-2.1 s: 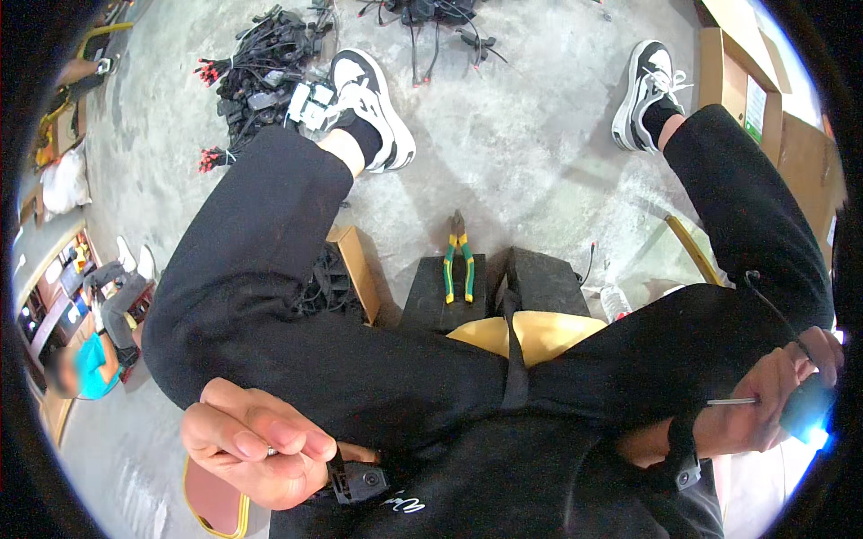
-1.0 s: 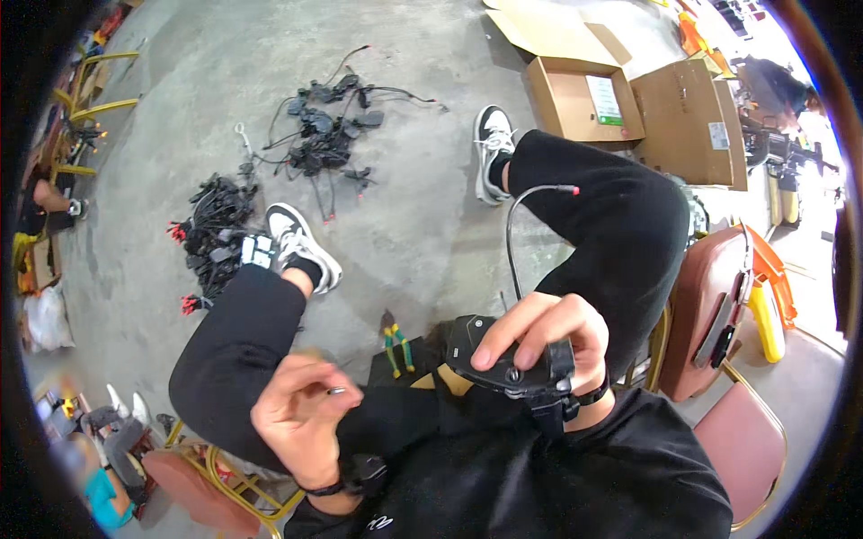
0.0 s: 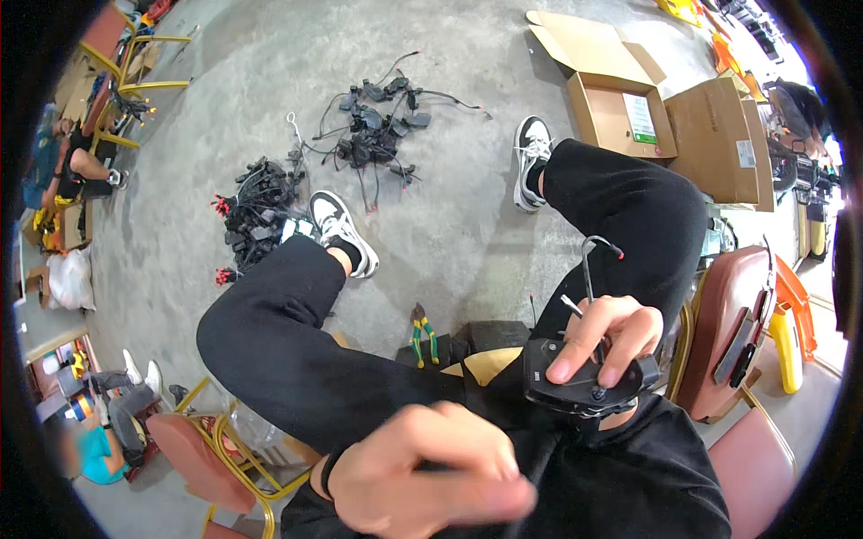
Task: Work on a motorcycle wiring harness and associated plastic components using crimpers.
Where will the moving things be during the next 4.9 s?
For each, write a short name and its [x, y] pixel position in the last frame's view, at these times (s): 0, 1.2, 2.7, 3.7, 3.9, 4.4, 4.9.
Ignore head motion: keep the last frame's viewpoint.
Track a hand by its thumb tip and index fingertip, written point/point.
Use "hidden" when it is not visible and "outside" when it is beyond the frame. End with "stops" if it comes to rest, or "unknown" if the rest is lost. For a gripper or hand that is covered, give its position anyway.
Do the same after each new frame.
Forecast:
black plastic lever switch with cable: [583, 380] [568, 365] [699, 315] hidden hidden hidden [618, 260]
thin metal hex key: [572, 306] [564, 296] [605, 313] [668, 316] [692, 325] [700, 348] [563, 337]
right hand: [632, 386]/[597, 382] [603, 368]/[592, 373] [718, 258]/[706, 296] [712, 269]/[708, 294] [715, 273]/[713, 297] [726, 278]/[726, 293] [577, 281]/[585, 290]

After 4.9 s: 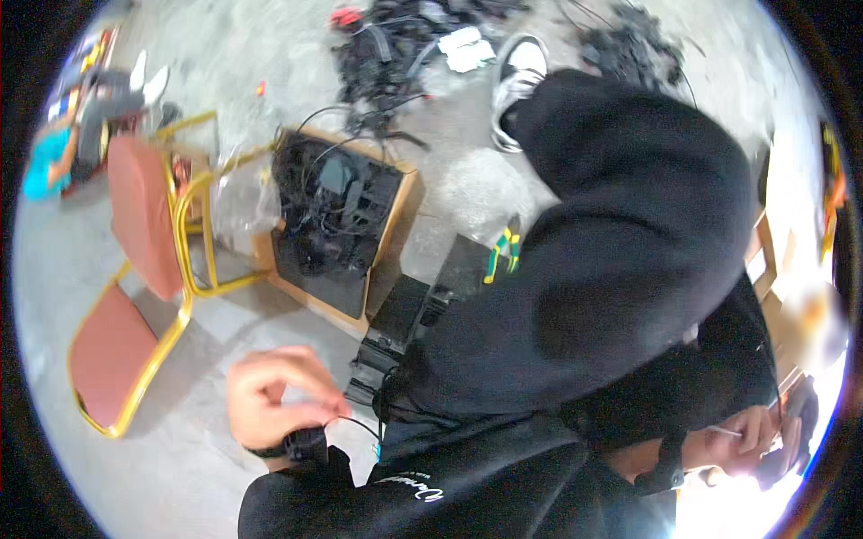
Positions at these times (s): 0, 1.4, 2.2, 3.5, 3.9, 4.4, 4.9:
black plastic lever switch with cable: [789, 438] outside hidden [768, 340] [766, 332] [755, 322] [746, 305]
thin metal hex key: [725, 431] hidden hidden [764, 307] hidden hidden hidden
small metal screw: hidden hidden hidden [757, 253] [748, 274] hidden hidden
left hand: [336, 418]/[329, 402] [421, 362]/[422, 361] [400, 354]/[398, 351] [764, 241]/[761, 244] [756, 262]/[754, 264] [755, 270]/[751, 275] [754, 293]/[743, 262]

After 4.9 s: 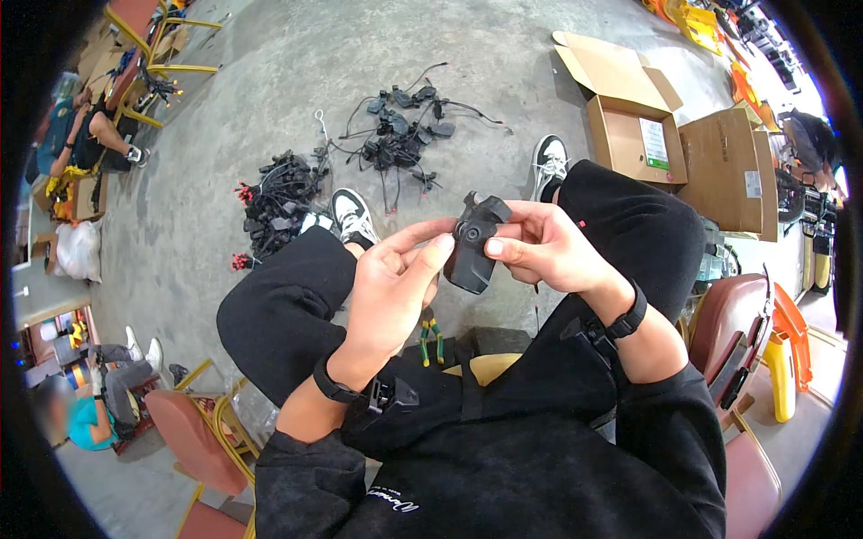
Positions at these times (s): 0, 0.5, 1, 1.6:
black plastic lever switch with cable: [473, 244] [480, 238] [478, 239] [537, 250]
left hand: [446, 240]/[451, 223] [471, 268]/[457, 230] [472, 263]/[459, 230] [494, 311]/[483, 245]
right hand: [490, 247]/[470, 234] [491, 256]/[476, 238] [494, 248]/[472, 230] [569, 242]/[492, 249]

